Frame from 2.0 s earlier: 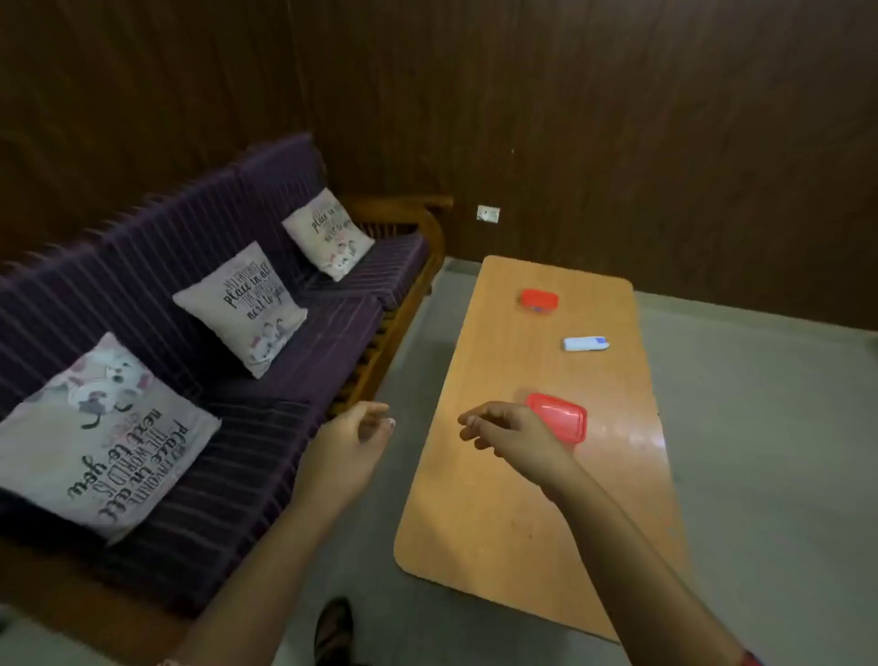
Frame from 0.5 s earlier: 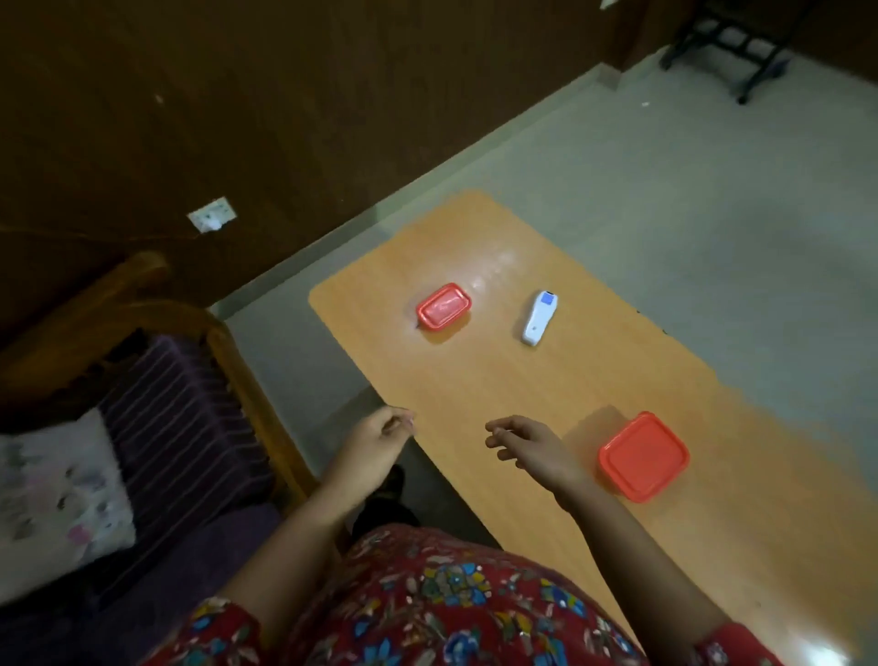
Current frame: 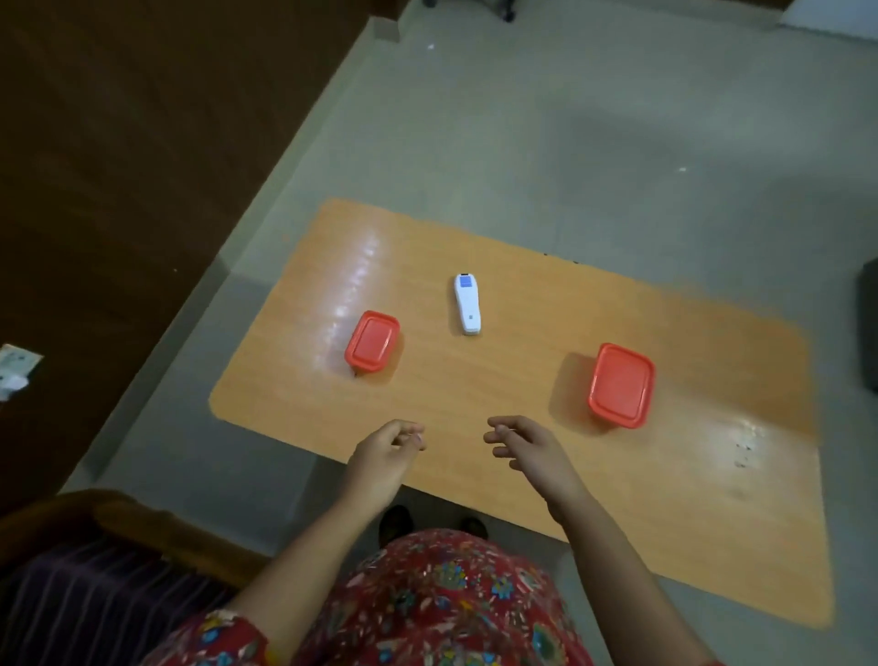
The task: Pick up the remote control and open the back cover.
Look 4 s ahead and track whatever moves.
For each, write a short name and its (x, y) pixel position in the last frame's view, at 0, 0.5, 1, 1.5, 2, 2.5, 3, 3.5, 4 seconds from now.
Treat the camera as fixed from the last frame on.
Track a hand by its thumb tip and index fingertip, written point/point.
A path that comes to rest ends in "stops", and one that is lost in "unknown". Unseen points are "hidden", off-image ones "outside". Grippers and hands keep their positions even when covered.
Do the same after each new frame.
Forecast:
white remote control: (468, 302) (468, 302) (468, 302) (468, 302) (467, 300) (460, 323) (451, 411) (454, 403) (443, 442)
left hand: (416, 432)/(426, 430) (444, 438)/(448, 430) (415, 489)/(419, 475) (411, 426)/(418, 418) (414, 383)/(419, 376) (409, 382)/(417, 375) (424, 396)/(430, 391) (425, 414)/(422, 403) (419, 391)/(439, 410)
right hand: (502, 422)/(487, 422) (484, 448)/(476, 442) (463, 493)/(458, 485) (465, 452)/(461, 443) (449, 321)/(483, 308) (451, 351)/(470, 338) (442, 446)/(451, 420) (455, 412)/(451, 403) (429, 438)/(419, 445)

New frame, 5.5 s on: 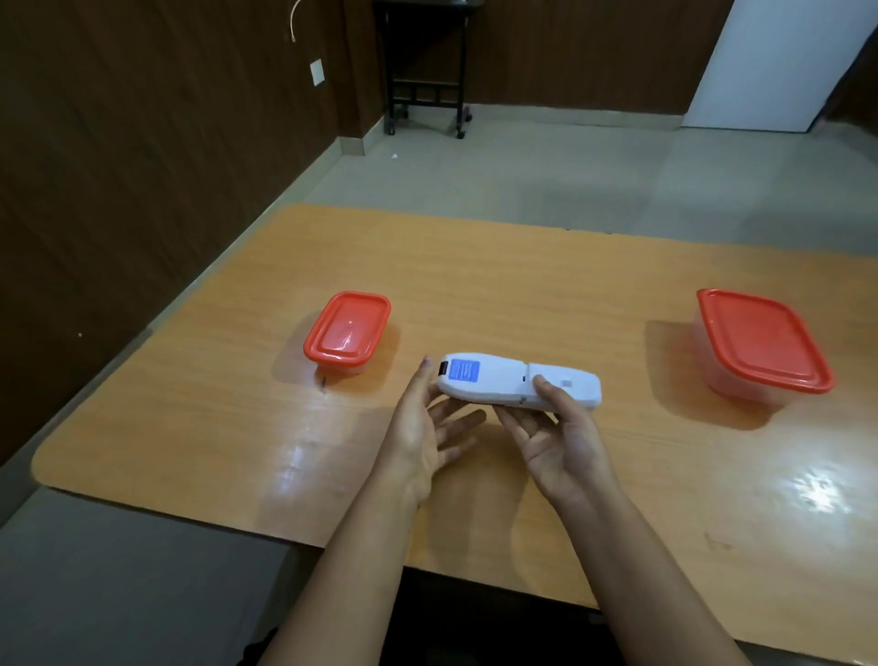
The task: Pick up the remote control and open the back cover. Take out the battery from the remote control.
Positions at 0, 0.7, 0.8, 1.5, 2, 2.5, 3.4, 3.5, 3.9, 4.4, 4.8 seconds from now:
white remote control: (519, 382) (450, 389) (447, 387) (420, 383) (446, 401) (458, 390) (449, 393) stops
white battery cover: (564, 387) (485, 408) (480, 410) (578, 383) (616, 388) stops
blue battery: hidden hidden hidden (456, 396) (479, 428) (477, 425) (474, 420) (470, 416) (568, 385) stops
blue battery: hidden hidden hidden (448, 403) (468, 432) hidden hidden hidden (465, 427) (463, 422) (449, 425)
left hand: (438, 358)/(468, 373) (440, 368)/(445, 356) (438, 369)/(442, 355) (408, 364)/(412, 351) (434, 381)/(447, 366) (446, 376)/(482, 382) (437, 377)/(471, 377) (437, 375)/(467, 374) stops
right hand: (527, 378)/(526, 370) (455, 423)/(495, 408) (454, 422)/(495, 409) (559, 393)/(594, 384) (595, 388)/(637, 389) (464, 411)/(467, 400) (449, 412)/(462, 391) (452, 420)/(460, 404) (556, 388)/(569, 384) (534, 394)/(546, 368) (453, 442)/(455, 376)

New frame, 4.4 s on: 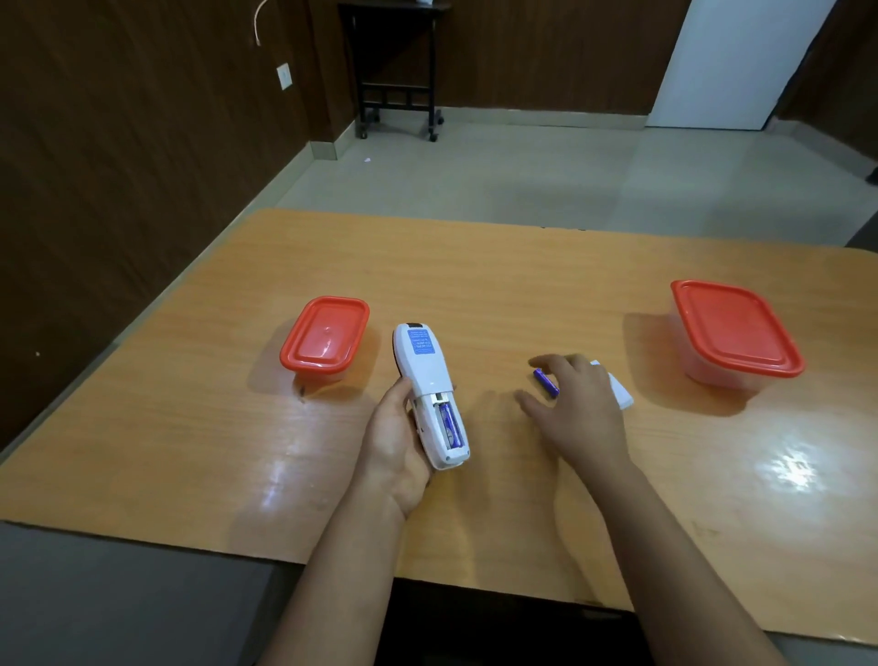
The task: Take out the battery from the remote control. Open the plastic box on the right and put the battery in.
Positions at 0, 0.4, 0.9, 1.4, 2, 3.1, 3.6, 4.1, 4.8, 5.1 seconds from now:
white remote control: (431, 394) (429, 395) (437, 408) (428, 406) (421, 399) (461, 390) (502, 383) stops
blue battery: (449, 424) (434, 428) (438, 441) (437, 433) (451, 414) (534, 382) stops
large clear plastic box: (724, 357) (724, 357) (724, 357) (724, 357) (724, 357) (724, 357) (724, 357) (724, 357) (719, 367) (712, 457)
large red lid: (737, 327) (737, 327) (737, 327) (737, 327) (737, 327) (737, 327) (737, 327) (737, 327) (729, 337) (719, 428)
left hand: (420, 375)/(447, 368) (424, 374)/(447, 374) (427, 386)/(449, 392) (421, 380)/(451, 388) (412, 379)/(443, 374) (454, 384)/(466, 362) (437, 376)/(451, 365) (447, 375)/(465, 367) (524, 378)/(549, 376) (615, 468)/(595, 405)
right hand: (519, 392)/(530, 365) (439, 446)/(438, 378) (437, 465)/(446, 417) (446, 450)/(441, 413) (463, 426)/(453, 420) (453, 431)/(469, 379) (501, 406)/(525, 367) (523, 375)/(535, 361) (779, 376)/(776, 378) (811, 438)/(779, 431)

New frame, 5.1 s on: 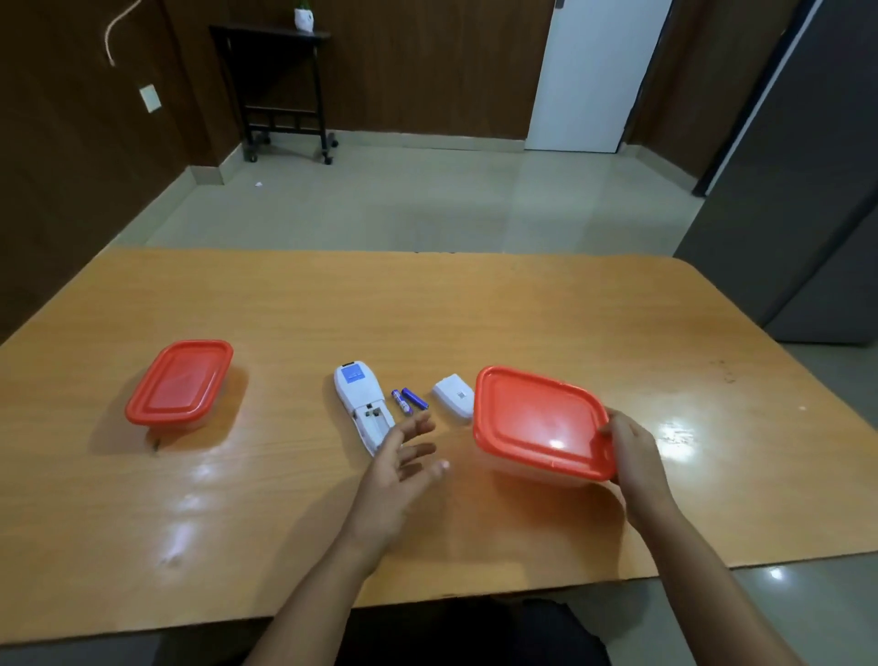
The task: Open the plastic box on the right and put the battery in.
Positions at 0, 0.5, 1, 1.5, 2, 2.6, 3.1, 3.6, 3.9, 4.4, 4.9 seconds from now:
blue battery: (414, 398) (414, 398) (414, 398) (414, 398) (414, 398) (406, 394) (401, 395) (487, 488) (549, 476) stops
blue battery: (401, 402) (401, 402) (401, 402) (401, 402) (401, 402) (396, 397) (394, 397) (476, 485) (492, 486) stops
large clear plastic box: (542, 446) (513, 490) (515, 490) (518, 472) (513, 470) (513, 470) (513, 470) (512, 470) (513, 469) (506, 466) (500, 466)
large red lid: (543, 422) (515, 466) (524, 466) (624, 410) (595, 419) (596, 418) (596, 418) (596, 418) (596, 418) (597, 424) (570, 389)
left hand: (452, 472)/(436, 418) (501, 545)/(438, 423) (503, 532)/(439, 424) (502, 541)/(442, 423) (440, 505)/(405, 427) (356, 476)/(338, 439) (356, 474)/(339, 434) (498, 544)/(429, 424) (490, 536)/(429, 429) (486, 533)/(435, 430) (482, 524)/(424, 428)
right hand: (606, 419)/(584, 417) (567, 442)/(570, 419) (487, 521)/(475, 463) (672, 414)/(652, 404) (624, 437)/(638, 425) (396, 393)/(409, 381) (406, 398)/(405, 392) (482, 489)/(485, 481) (546, 421)/(548, 418) (606, 441)/(632, 400) (634, 428)/(634, 420)

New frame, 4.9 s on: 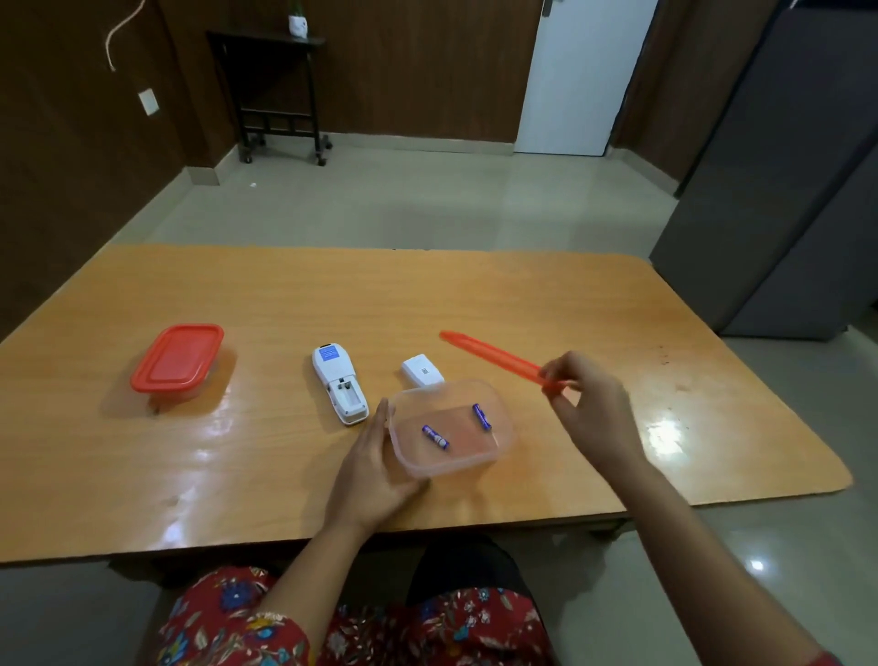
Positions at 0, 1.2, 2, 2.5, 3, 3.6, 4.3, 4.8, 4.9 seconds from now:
large clear plastic box: (450, 428) (449, 440) (452, 442) (451, 444) (451, 443) (542, 382) (605, 280) stops
large red lid: (502, 360) (449, 418) (451, 424) (451, 426) (450, 425) (544, 366) (607, 265) stops
left hand: (430, 472)/(385, 395) (389, 416)/(386, 402) (385, 396)/(386, 411) (387, 388)/(391, 412) (382, 392)/(388, 414) (513, 380)/(503, 364) (587, 283)/(586, 263) (590, 273)/(581, 261) (590, 274)/(580, 263)
right hand: (552, 391)/(549, 383) (501, 401)/(500, 379) (502, 394)/(506, 393) (491, 375)/(493, 406) (499, 371)/(501, 402) (583, 375)/(590, 379) (636, 267)/(636, 273) stops

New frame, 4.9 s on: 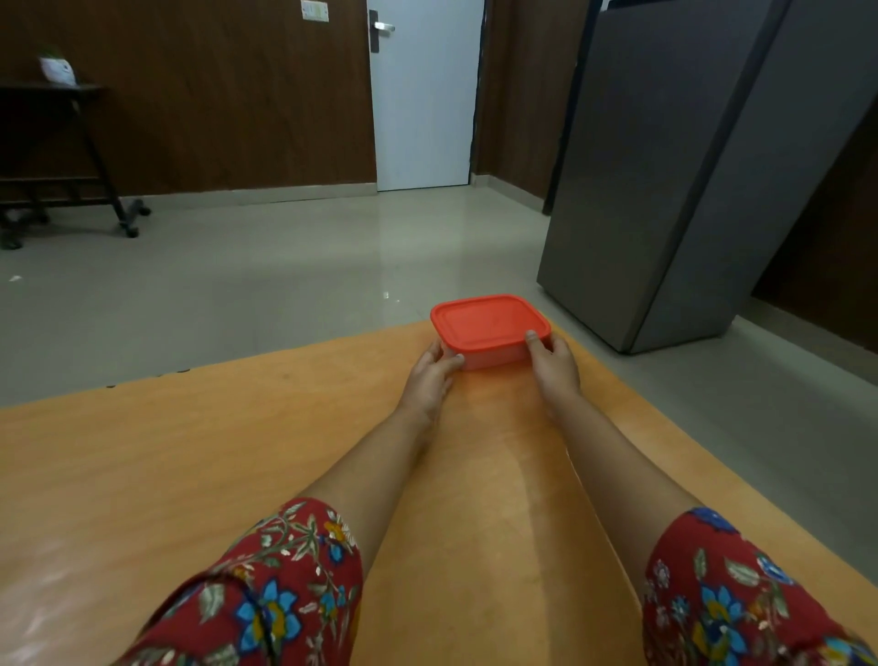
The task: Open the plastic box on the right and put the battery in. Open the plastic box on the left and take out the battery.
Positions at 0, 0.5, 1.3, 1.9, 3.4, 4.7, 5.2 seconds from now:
large red lid: (490, 321) (476, 309) stops
left hand: (463, 362)/(446, 342) (326, 531)/(360, 506) unknown
right hand: (528, 330)/(535, 333) (508, 547)/(474, 538) unknown

